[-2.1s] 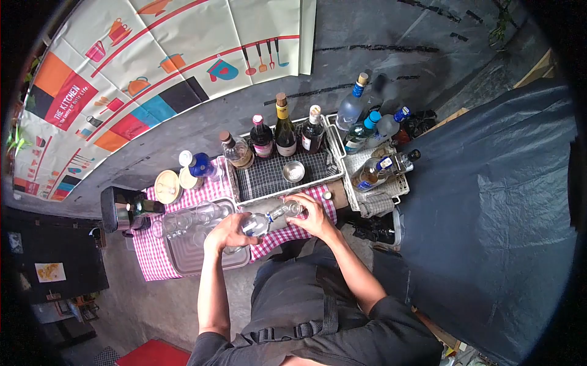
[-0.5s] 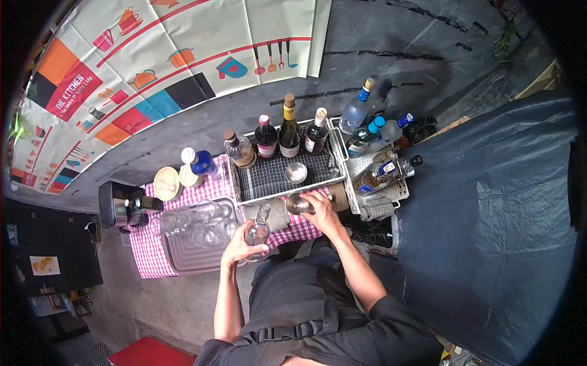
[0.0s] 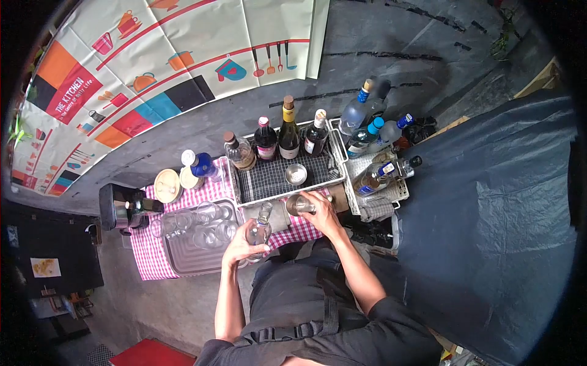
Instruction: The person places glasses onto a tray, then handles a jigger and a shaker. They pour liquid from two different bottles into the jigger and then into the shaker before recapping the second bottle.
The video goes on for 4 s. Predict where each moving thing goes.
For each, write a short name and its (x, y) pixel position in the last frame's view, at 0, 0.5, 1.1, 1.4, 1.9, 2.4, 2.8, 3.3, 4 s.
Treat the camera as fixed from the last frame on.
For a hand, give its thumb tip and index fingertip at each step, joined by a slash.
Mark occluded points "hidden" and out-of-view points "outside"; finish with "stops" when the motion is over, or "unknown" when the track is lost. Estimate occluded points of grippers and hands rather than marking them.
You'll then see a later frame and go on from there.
clear glass liquor bottle: (259, 231) (262, 227) (262, 230) (262, 230) (262, 225) (262, 220) stops
left hand: (271, 250)/(261, 225) (275, 248)/(261, 219) (270, 247)/(266, 224) (267, 248)/(268, 221) (267, 243)/(263, 214) (269, 237)/(267, 214) (274, 236)/(269, 216) (265, 235)/(259, 213) (261, 236)/(254, 210)

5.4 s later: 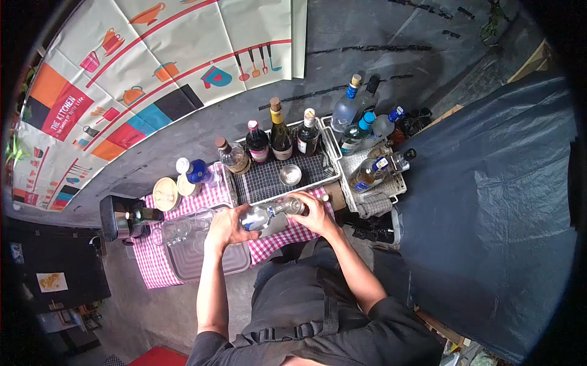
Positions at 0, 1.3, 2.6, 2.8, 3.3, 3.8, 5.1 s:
left hand: (255, 235)/(247, 211) (253, 235)/(246, 209) (266, 242)/(258, 224) (265, 242)/(258, 225) (263, 241)/(255, 221) (258, 241)/(251, 217) (254, 239)/(247, 216)

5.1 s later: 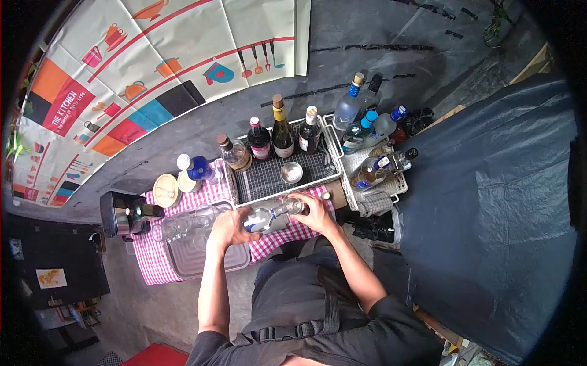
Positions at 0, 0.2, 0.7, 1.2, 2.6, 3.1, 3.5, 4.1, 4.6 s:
clear glass liquor bottle: (261, 219) (262, 219) (265, 223) (262, 230) (262, 222) (261, 221) (261, 222) (258, 231) (258, 231)
left hand: (255, 236)/(248, 213) (255, 237)/(247, 212) (270, 240)/(261, 217) (270, 243)/(263, 226) (259, 240)/(250, 218) (258, 240)/(249, 217) (259, 239)/(250, 216) (268, 244)/(261, 229) (267, 243)/(259, 228)

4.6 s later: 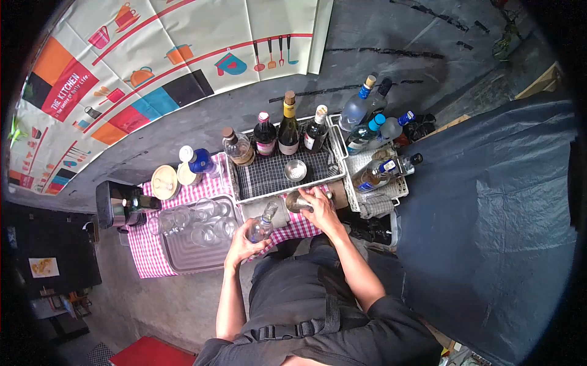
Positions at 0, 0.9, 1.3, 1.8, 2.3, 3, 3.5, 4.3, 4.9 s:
clear glass liquor bottle: (260, 229) (259, 229) (260, 229) (266, 229) (288, 242) (286, 255) (300, 258) (347, 207) (397, 141)
small clear glass jigger: (304, 202) (317, 197) (316, 194) (316, 196) (316, 196) (316, 196) (316, 196) hidden hidden
blue and white bottle cap: (329, 195) hidden hidden (335, 193) (315, 233) (313, 249) (326, 261) (387, 192) (425, 126)
left hand: (269, 241)/(261, 225) (271, 243)/(263, 226) (272, 242)/(263, 224) (277, 243)/(268, 223) (290, 260)/(288, 236) (287, 271)/(287, 246) (297, 274)/(300, 250) (343, 223)/(337, 197) (400, 162)/(389, 128)
right hand: (304, 212)/(301, 190) (314, 205)/(317, 188) (317, 203)/(319, 186) (330, 200)/(333, 188) (315, 239)/(312, 226) (313, 268)/(323, 248) (323, 262)/(336, 252) (375, 194)/(381, 188) (410, 131)/(416, 119)

